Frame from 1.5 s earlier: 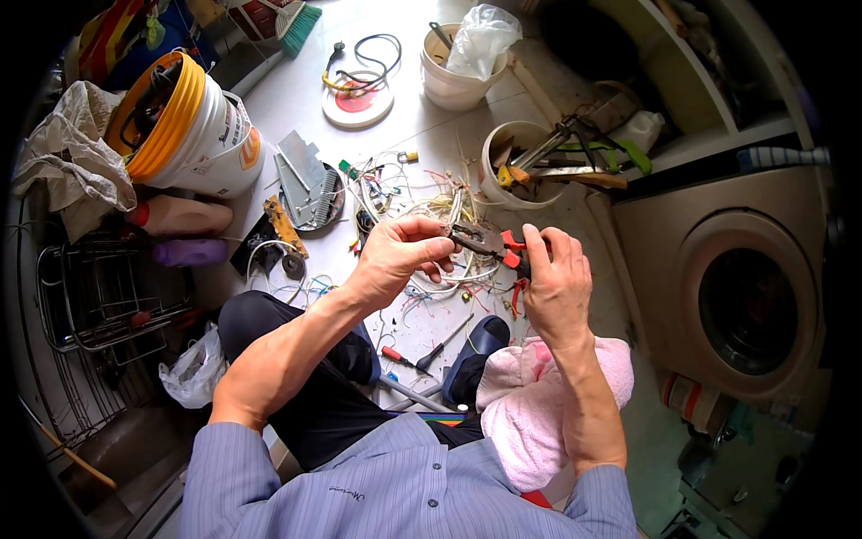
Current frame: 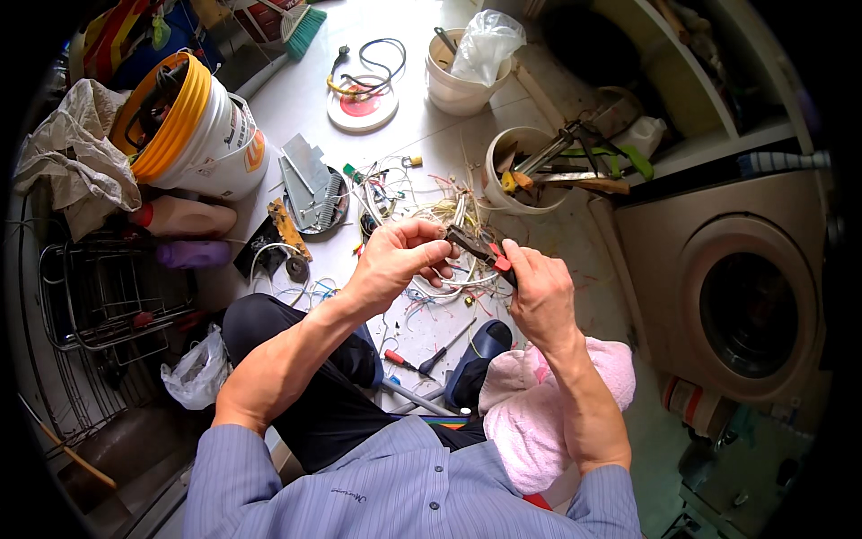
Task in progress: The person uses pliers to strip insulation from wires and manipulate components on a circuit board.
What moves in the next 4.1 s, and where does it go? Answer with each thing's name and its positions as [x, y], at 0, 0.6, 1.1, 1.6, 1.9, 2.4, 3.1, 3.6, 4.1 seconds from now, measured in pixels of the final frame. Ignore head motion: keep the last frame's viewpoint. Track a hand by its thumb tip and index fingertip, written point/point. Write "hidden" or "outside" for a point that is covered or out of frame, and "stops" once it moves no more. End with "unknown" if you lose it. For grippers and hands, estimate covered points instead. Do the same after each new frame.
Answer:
left hand: [444, 244]/[451, 236] [443, 242]/[450, 240] [441, 241]/[450, 242] [442, 242]/[448, 245] [442, 242]/[448, 244] [441, 240]/[447, 237] [426, 231]/[447, 222] [427, 225]/[450, 223] [438, 241]/[448, 231]
right hand: [521, 276]/[510, 243] [497, 289]/[499, 253] [493, 302]/[491, 264] [501, 292]/[499, 247] [508, 288]/[500, 243] [490, 294]/[488, 254] [482, 282]/[480, 273] [492, 293]/[486, 276] [492, 290]/[487, 258]

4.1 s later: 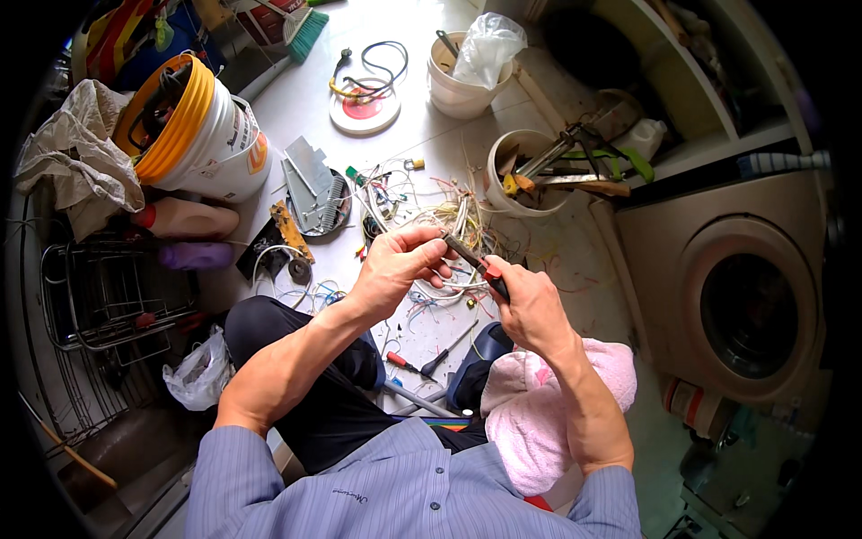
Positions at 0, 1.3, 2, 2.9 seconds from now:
red and black pliers: [486, 269] [482, 264] [455, 233] [406, 222]
left hand: [440, 243]/[451, 233] [454, 267]/[463, 244] [492, 239]/[490, 231] [439, 223]/[434, 233]
right hand: [494, 292]/[489, 260] [494, 285]/[496, 255] [439, 290]/[462, 233] [577, 265]/[580, 241]

